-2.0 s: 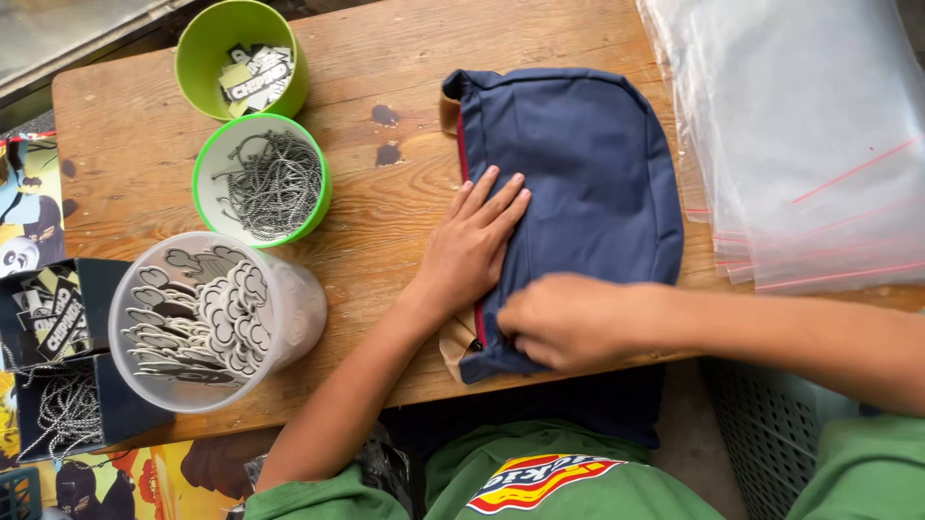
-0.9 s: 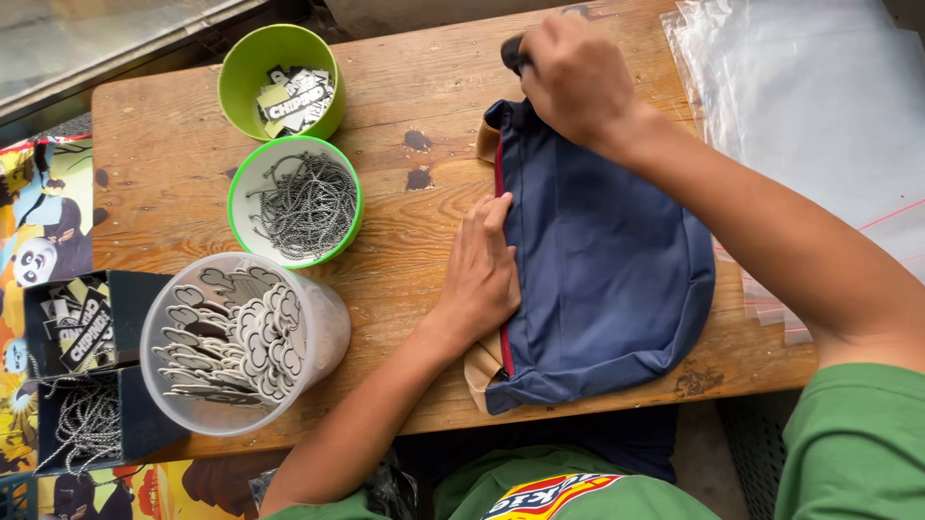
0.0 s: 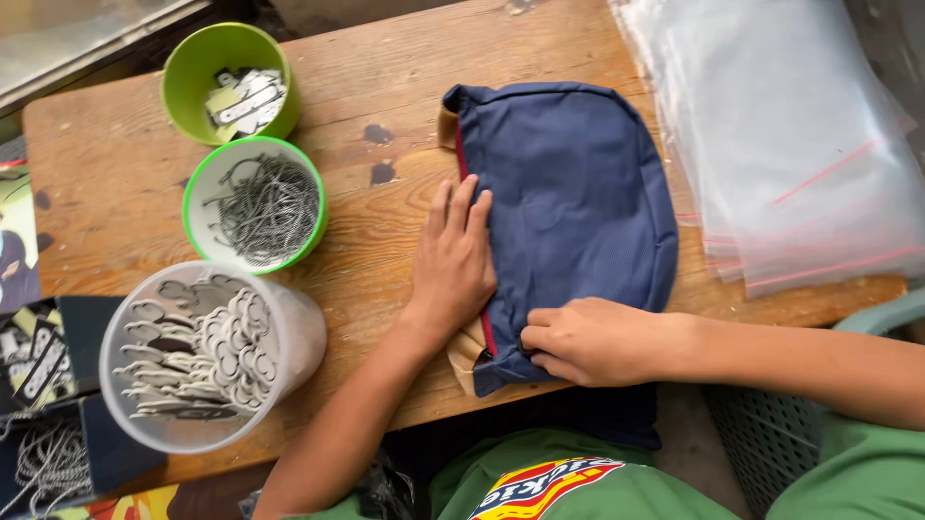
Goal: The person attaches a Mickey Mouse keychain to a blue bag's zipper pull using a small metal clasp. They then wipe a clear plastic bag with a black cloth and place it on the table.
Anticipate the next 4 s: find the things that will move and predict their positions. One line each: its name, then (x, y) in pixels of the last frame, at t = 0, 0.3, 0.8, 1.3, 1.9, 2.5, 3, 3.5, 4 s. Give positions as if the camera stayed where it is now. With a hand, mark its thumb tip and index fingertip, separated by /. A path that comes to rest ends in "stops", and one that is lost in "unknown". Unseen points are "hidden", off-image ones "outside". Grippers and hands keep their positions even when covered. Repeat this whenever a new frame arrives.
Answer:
navy blue bag with red zippers: (564, 228) (548, 237) (543, 236) (552, 237) (561, 230) (586, 218) (525, 235) (529, 224) (509, 210)
wadded black cloth: hidden hidden (609, 328) hidden hidden (710, 209) (621, 206) (721, 131) (728, 145)
left hand: (481, 237)/(489, 194) (538, 266)/(514, 192) (538, 260)/(515, 192) (539, 260)/(518, 192) (418, 214)/(429, 185) (380, 245)/(388, 236) (544, 286)/(558, 232) (657, 312)/(674, 282) (640, 296)/(651, 272)
right hand: (541, 357)/(536, 349) (590, 208)/(586, 197) (629, 335)/(624, 328) (594, 342)/(591, 326) (468, 249)/(497, 239) (642, 158)/(711, 179) (627, 202)/(633, 195) (760, 108)/(786, 75) (675, 289)/(677, 279)

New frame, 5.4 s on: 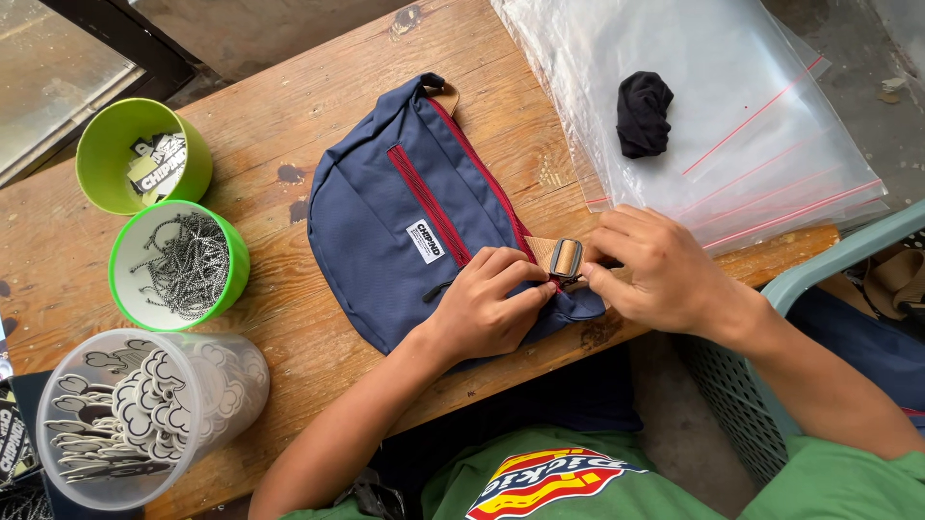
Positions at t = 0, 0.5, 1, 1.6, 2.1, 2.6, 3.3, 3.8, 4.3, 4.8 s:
navy blue bag with red zippers: (426, 224) (418, 226) (433, 242) stops
cartoon mouse keychain charm: hidden hidden hidden hidden hidden hidden hidden outside outside (155, 488)
left hand: (544, 293)/(550, 294) (513, 326)/(521, 316) (77, 486)/(58, 466) (25, 472)/(1, 409) (38, 468)/(35, 398) (33, 473)/(38, 400) outside/(4, 418) outside outside (253, 433)/(243, 383)
right hand: (580, 265)/(597, 268) (578, 269)/(592, 260) (278, 310)/(295, 285) (205, 284)/(202, 278) (115, 276)/(114, 269) (83, 278)/(30, 258) outside outside/(7, 367) (65, 475)/(106, 443) (224, 423)/(266, 445)

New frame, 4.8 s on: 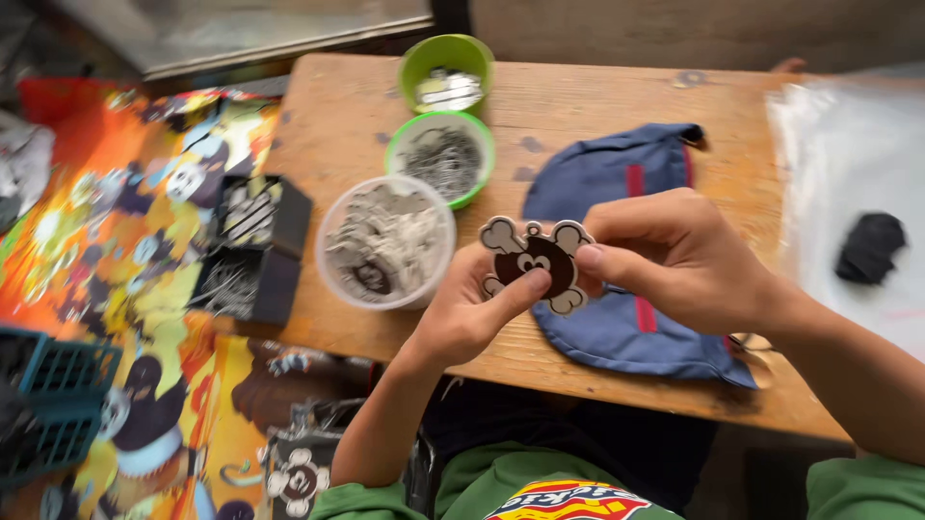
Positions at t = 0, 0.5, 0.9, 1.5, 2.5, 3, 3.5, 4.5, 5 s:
cartoon mouse keychain charm: (535, 266) (687, 247) (662, 254) (679, 272) (683, 275) (686, 274) (689, 271) (679, 275) (663, 293)
metal ball chain: hidden (742, 294) (732, 260) (759, 275) (707, 284) (698, 292) (706, 286) (723, 284) (711, 316)
left hand: (556, 282)/(564, 245) (687, 261)/(675, 270) (662, 270)/(656, 276) (673, 290)/(665, 285) (667, 285)/(665, 274) (671, 286)/(670, 275) (674, 285)/(671, 273) (668, 282)/(651, 277) (654, 303)/(650, 295)
right hand: (576, 256)/(579, 290) (800, 296)/(773, 273) (781, 274)/(792, 245) (828, 257)/(816, 229) (717, 285)/(707, 278) (705, 289)/(692, 286) (708, 285)/(694, 280) (758, 268)/(759, 270) (765, 312)/(768, 315)

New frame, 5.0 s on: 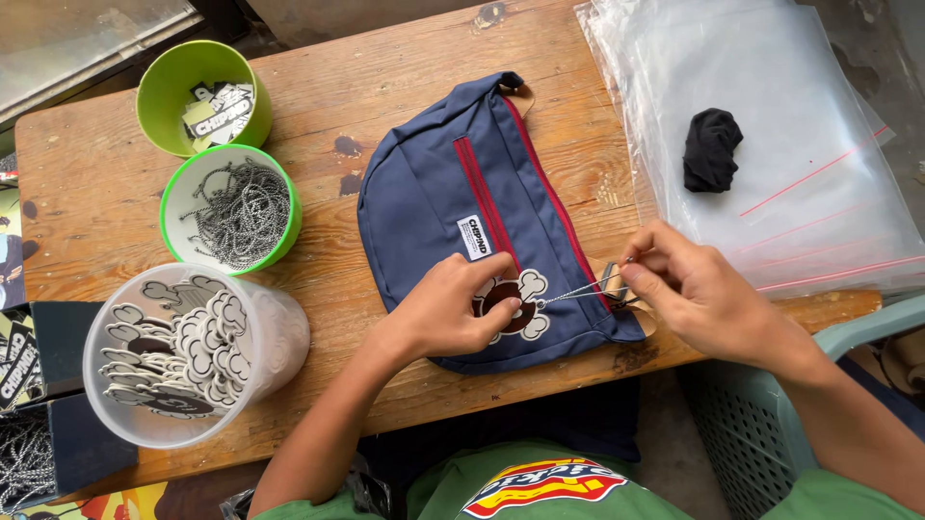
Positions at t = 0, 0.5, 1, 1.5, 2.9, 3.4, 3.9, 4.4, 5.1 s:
cartoon mouse keychain charm: (509, 306) (548, 298) (544, 288) (519, 269) stops
metal ball chain: (578, 292) (585, 295) (579, 278) (604, 275) (615, 290) (613, 295) (610, 292) (606, 288) (597, 292)
left hand: (515, 303)/(512, 293) (552, 305)/(578, 257) (559, 282)/(580, 245) (591, 308)/(610, 257) (611, 284)/(610, 287) (609, 292)/(611, 292) (608, 287)/(611, 289) (617, 295)/(614, 294) (614, 284)/(604, 292)
right hand: (625, 273)/(629, 274) (606, 282)/(603, 285) (610, 281)/(599, 264) (618, 280)/(611, 269) (626, 318)/(627, 293) (627, 304)/(635, 295) (614, 290)/(627, 286) (618, 281)/(633, 282) (615, 291)/(639, 300)

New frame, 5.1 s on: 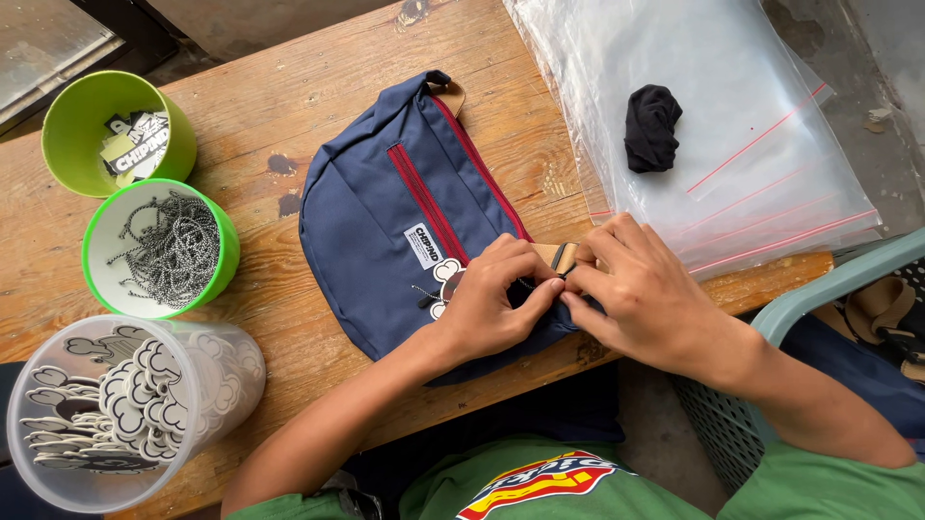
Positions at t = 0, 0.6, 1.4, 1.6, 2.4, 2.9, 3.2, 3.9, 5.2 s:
cartoon mouse keychain charm: (448, 285) (481, 299) (496, 304) stops
left hand: (561, 280)/(553, 289) (460, 320)/(445, 304) (485, 317)/(474, 315) (530, 297)/(514, 308) (533, 283)/(534, 278) (533, 283)/(531, 290) (531, 283)/(533, 292) (531, 289)/(531, 284) (516, 280)/(520, 289)
right hand: (564, 286)/(588, 294) (576, 274)/(584, 298) (553, 290)/(546, 293) (561, 280)/(547, 276) (546, 275)/(534, 270) (539, 282)/(529, 282) (535, 283)/(528, 286) (535, 276)/(541, 280) (547, 266)/(551, 272)

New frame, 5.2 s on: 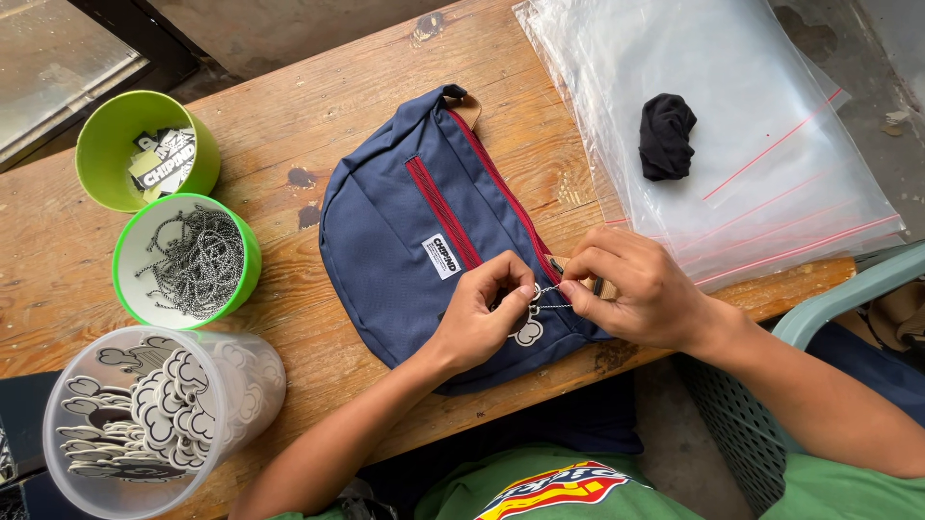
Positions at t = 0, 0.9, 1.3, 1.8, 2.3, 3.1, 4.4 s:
right hand: (565, 276)/(569, 282) (556, 273)/(560, 294) (546, 288)/(547, 294) (550, 282)/(560, 295) (552, 285)/(566, 296) (543, 288)/(545, 294) (562, 282)/(568, 286)

